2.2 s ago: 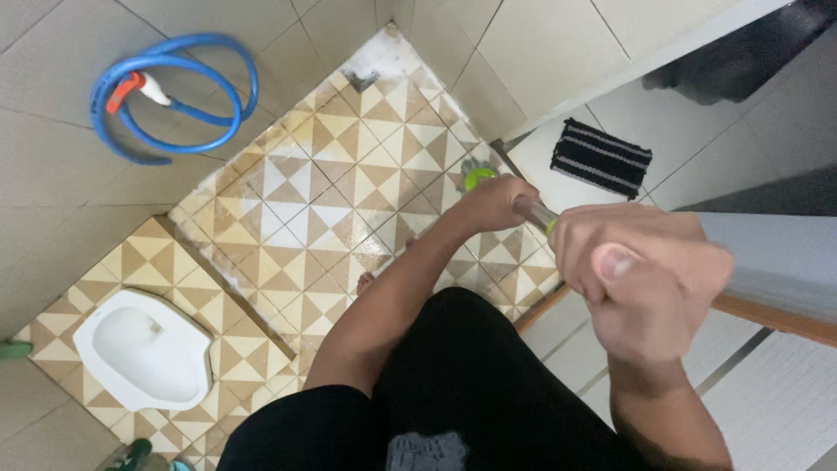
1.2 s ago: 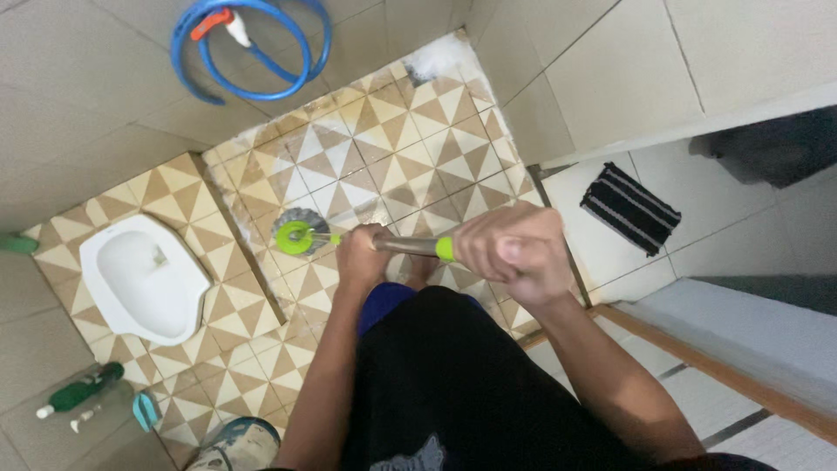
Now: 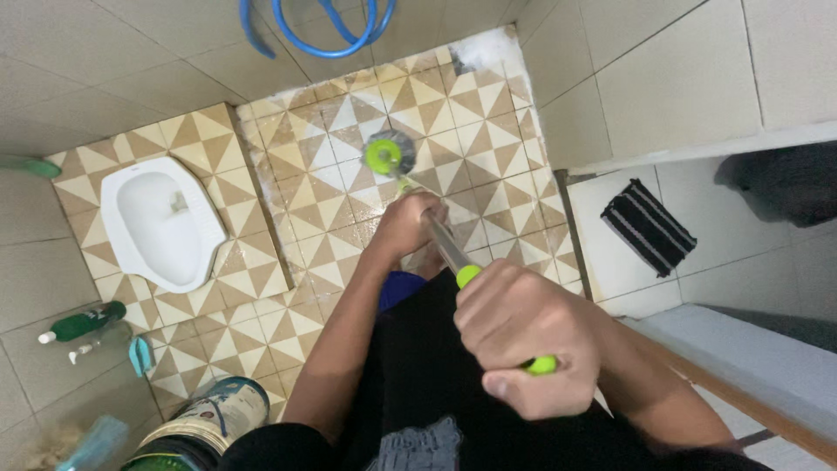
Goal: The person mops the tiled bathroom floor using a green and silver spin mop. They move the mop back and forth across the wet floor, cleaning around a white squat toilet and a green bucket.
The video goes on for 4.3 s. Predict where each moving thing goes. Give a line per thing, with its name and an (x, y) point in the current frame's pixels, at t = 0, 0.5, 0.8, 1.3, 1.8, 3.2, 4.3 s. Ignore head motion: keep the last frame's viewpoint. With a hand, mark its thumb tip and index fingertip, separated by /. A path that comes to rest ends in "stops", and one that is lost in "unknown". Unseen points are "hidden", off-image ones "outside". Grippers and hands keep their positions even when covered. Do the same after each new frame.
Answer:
green and silver spin mop: (437, 230) (423, 213) (601, 237) (727, 176) (711, 149) (406, 214) (383, 213)
left hand: (443, 216)/(434, 221) (416, 208)/(416, 208) (571, 242)/(568, 239) (657, 187)/(653, 185) (647, 152)/(651, 150) (448, 199)/(428, 209) (436, 203)/(418, 206)
right hand: (509, 379)/(549, 363) (520, 284)/(545, 306) (778, 352)/(797, 409) outside outside (347, 313)/(398, 318) (399, 338)/(438, 366)

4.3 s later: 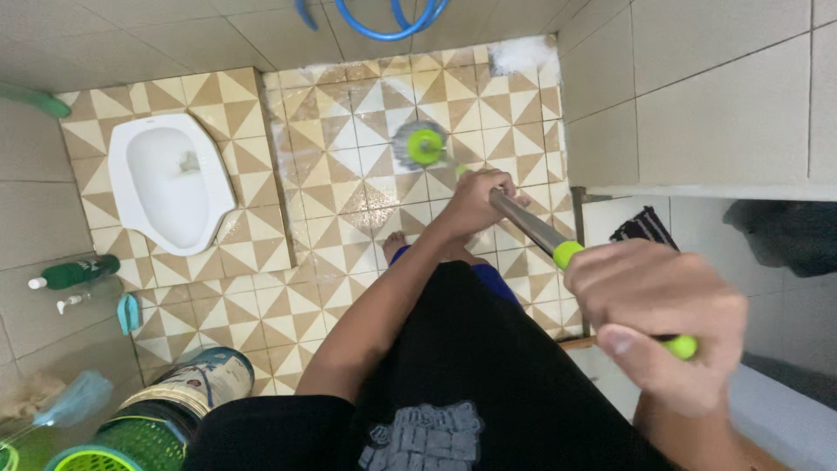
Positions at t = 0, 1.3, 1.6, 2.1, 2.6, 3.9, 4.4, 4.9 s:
green and silver spin mop: (507, 207) (356, 264) (345, 278) (485, 218) (527, 216) (460, 213) (394, 196) (536, 240)
left hand: (524, 201)/(504, 201) (368, 248)/(368, 248) (352, 253)/(354, 253) (491, 195)/(482, 204) (525, 207)/(523, 204) (478, 201)/(468, 204) (397, 186)/(388, 188) (527, 237)/(522, 232)
right hand: (617, 336)/(639, 366) (452, 317)/(494, 313) (441, 278)/(478, 283) (572, 312)/(593, 339) (595, 321)/(610, 351) (425, 320)/(475, 317) (477, 265)/(487, 289) (639, 356)/(653, 388)

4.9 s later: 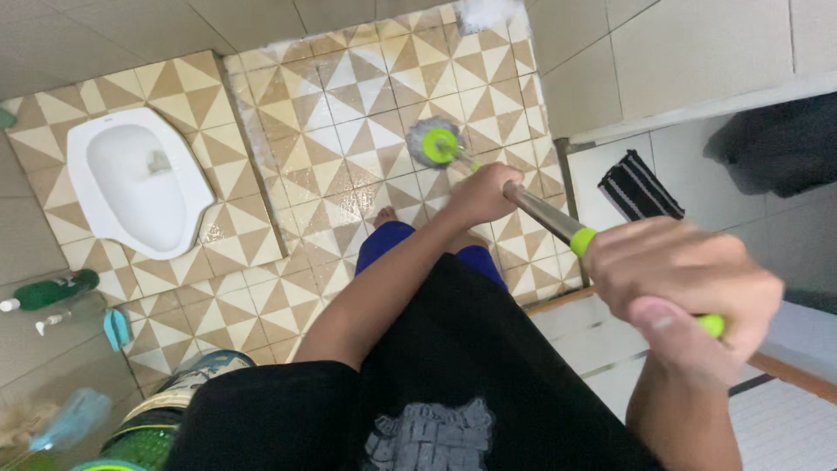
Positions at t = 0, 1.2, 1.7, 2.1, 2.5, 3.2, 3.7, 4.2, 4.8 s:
green and silver spin mop: (521, 196) (457, 184) (385, 147) (417, 148) (474, 190) (351, 149) (491, 188) (394, 155) (432, 166)
left hand: (513, 200)/(507, 195) (467, 183)/(463, 183) (399, 138)/(397, 143) (434, 150)/(416, 151) (491, 197)/(485, 192) (362, 141)/(350, 143) (493, 195)/(487, 192) (404, 145)/(394, 150) (459, 156)/(453, 158)
right hand: (647, 304)/(665, 340) (606, 301)/(631, 326) (475, 241)/(493, 270) (546, 239)/(564, 280) (506, 281)/(549, 302) (414, 221)/(445, 242) (636, 259)/(644, 313) (488, 236)/(499, 270) (492, 285)/(520, 326)

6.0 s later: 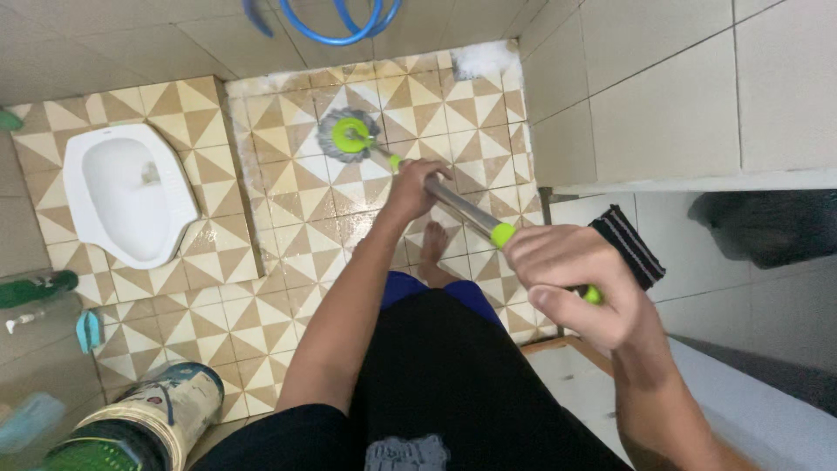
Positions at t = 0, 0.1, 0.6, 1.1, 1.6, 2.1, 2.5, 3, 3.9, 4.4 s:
green and silver spin mop: (442, 192) (490, 188) (512, 206) (432, 234) (538, 198) (418, 210) (320, 218) (258, 343) (220, 266) (205, 354)
left hand: (441, 187)/(448, 179) (484, 183)/(491, 176) (507, 194)/(503, 188) (420, 222)/(413, 217) (539, 177)/(518, 191) (427, 198)/(422, 194) (339, 204)/(324, 207) (288, 328)/(292, 329) (288, 219)/(272, 226) (256, 323)/(249, 332)
right hand: (544, 303)/(581, 305) (588, 314)/(626, 319) (631, 344)/(670, 335) (601, 255)/(613, 269) (643, 309)/(685, 306) (549, 342)/(581, 324) (384, 268)/(422, 279) (255, 322)/(302, 318) (153, 425)/(215, 414) (204, 360)/(256, 359)

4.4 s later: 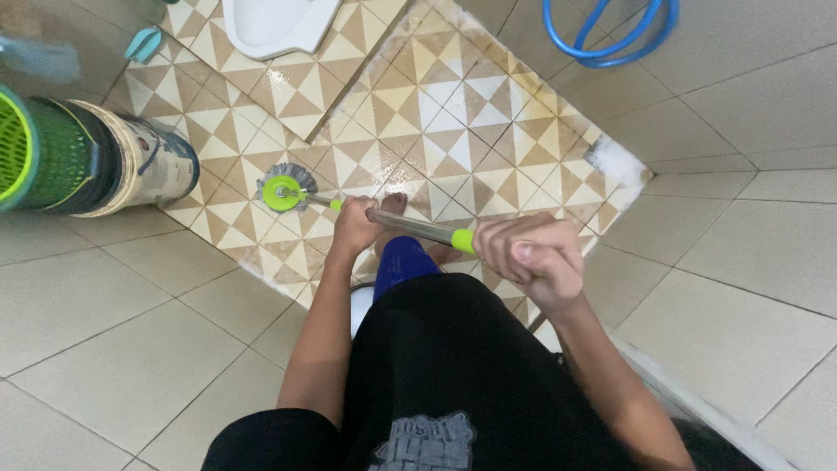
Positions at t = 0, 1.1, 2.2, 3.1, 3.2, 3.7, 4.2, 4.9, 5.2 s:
green and silver spin mop: (386, 218) (446, 251) (633, 258) (651, 261) (704, 299) (736, 326) (634, 255) (779, 321) (721, 304)
left hand: (389, 217)/(376, 219) (437, 243)/(434, 242) (607, 245)/(599, 239) (587, 233)/(582, 238) (631, 270)/(630, 272) (678, 302)/(669, 289) (571, 223)/(567, 224) (695, 279)/(699, 279) (626, 267)/(632, 263)
right hand: (522, 256)/(532, 284) (631, 327)/(632, 348) (668, 382)/(710, 402) outside outside outside (817, 409)/(798, 440) outside outside

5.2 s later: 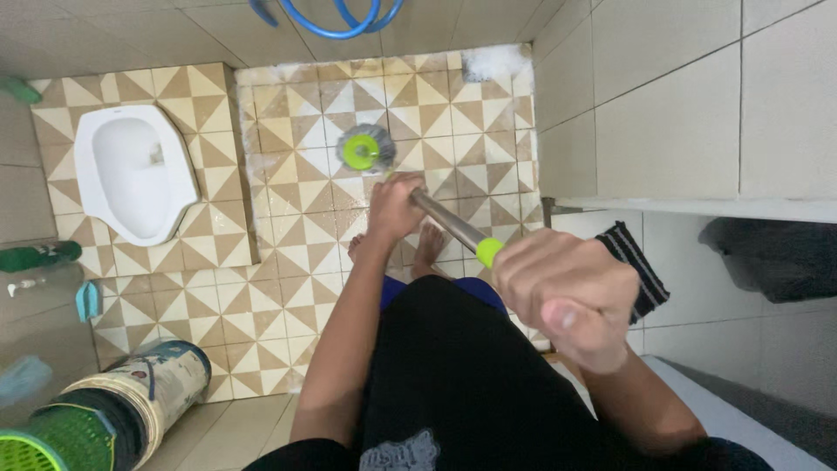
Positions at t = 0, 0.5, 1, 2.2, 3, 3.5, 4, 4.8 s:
green and silver spin mop: (429, 205) (375, 213) (430, 213) (473, 198) (365, 211) (436, 216) (357, 232) (440, 223)
left hand: (421, 204)/(422, 197) (375, 204)/(371, 205) (445, 223)/(457, 191) (488, 191)/(479, 189) (358, 201)/(357, 202) (464, 201)/(454, 202) (368, 213)/(366, 215) (460, 206)/(453, 206)
right hand: (554, 304)/(558, 339) (430, 313)/(472, 334) (312, 352)/(360, 352) (429, 322)/(488, 326) (440, 316)/(481, 314) (338, 356)/(397, 343) (382, 383)/(432, 354) (397, 366)/(456, 366)

